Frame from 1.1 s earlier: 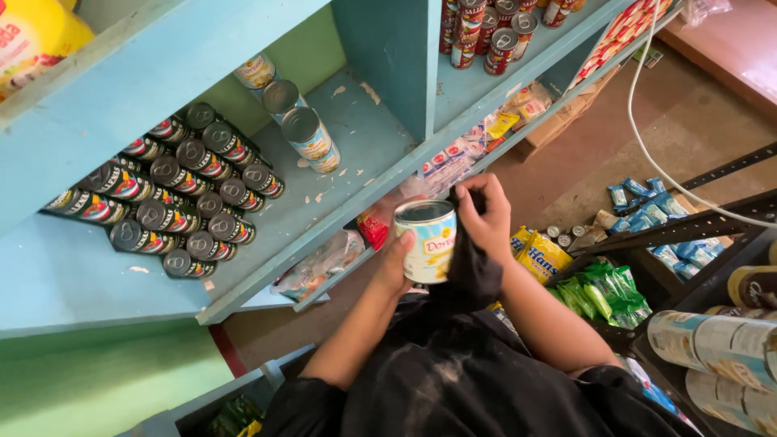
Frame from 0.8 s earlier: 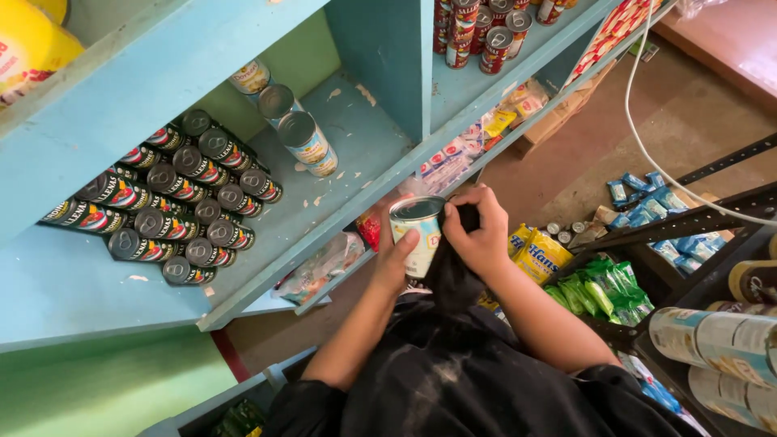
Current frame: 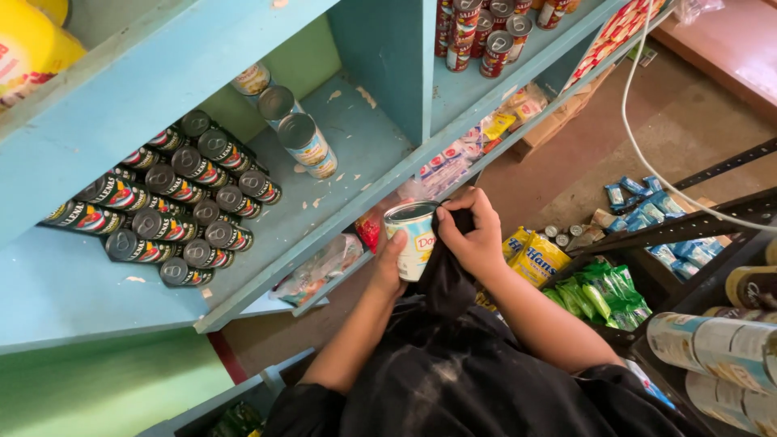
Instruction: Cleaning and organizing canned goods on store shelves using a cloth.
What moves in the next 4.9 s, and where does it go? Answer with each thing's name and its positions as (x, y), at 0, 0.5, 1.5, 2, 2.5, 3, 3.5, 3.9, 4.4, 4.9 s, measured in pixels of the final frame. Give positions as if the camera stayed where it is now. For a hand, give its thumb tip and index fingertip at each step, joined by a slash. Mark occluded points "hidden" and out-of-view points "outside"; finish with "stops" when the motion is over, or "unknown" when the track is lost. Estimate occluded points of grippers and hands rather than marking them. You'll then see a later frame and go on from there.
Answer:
Doreen milk can: (412, 240) (420, 233) (417, 236) (408, 237) (424, 255) (412, 239) (414, 230) (408, 235) (422, 233) (421, 206)
black cloth: (448, 269) (461, 272) (444, 278) (436, 275) (471, 276) (441, 286) (431, 279) (442, 267) (468, 244) (443, 257)
left hand: (404, 232)/(403, 199) (381, 219)/(400, 187) (406, 238)/(408, 212) (404, 234)/(391, 204) (415, 259)/(413, 217) (398, 232)/(403, 194) (411, 236)/(398, 205) (399, 238)/(409, 187) (404, 212)/(416, 186) (409, 194)/(409, 165)
right hand: (441, 211)/(450, 210) (453, 196)/(453, 194) (444, 219)/(452, 212) (426, 228)/(436, 213) (465, 203)/(463, 190) (441, 232)/(450, 224) (426, 245)/(439, 230) (447, 222)/(456, 201) (478, 169)/(479, 155) (444, 206)/(465, 191)

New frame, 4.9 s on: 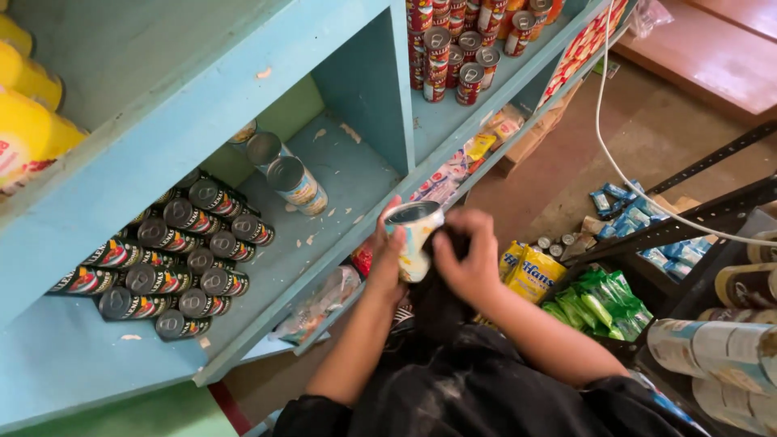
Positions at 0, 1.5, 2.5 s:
Doreen milk can: (414, 239) (440, 269) (423, 227)
black cloth: (441, 289) (489, 296) (483, 266)
left hand: (401, 230)/(398, 198) (423, 264)/(418, 209) (382, 209)/(418, 211)
right hand: (436, 238)/(455, 221) (464, 219)/(474, 201) (417, 264)/(426, 264)

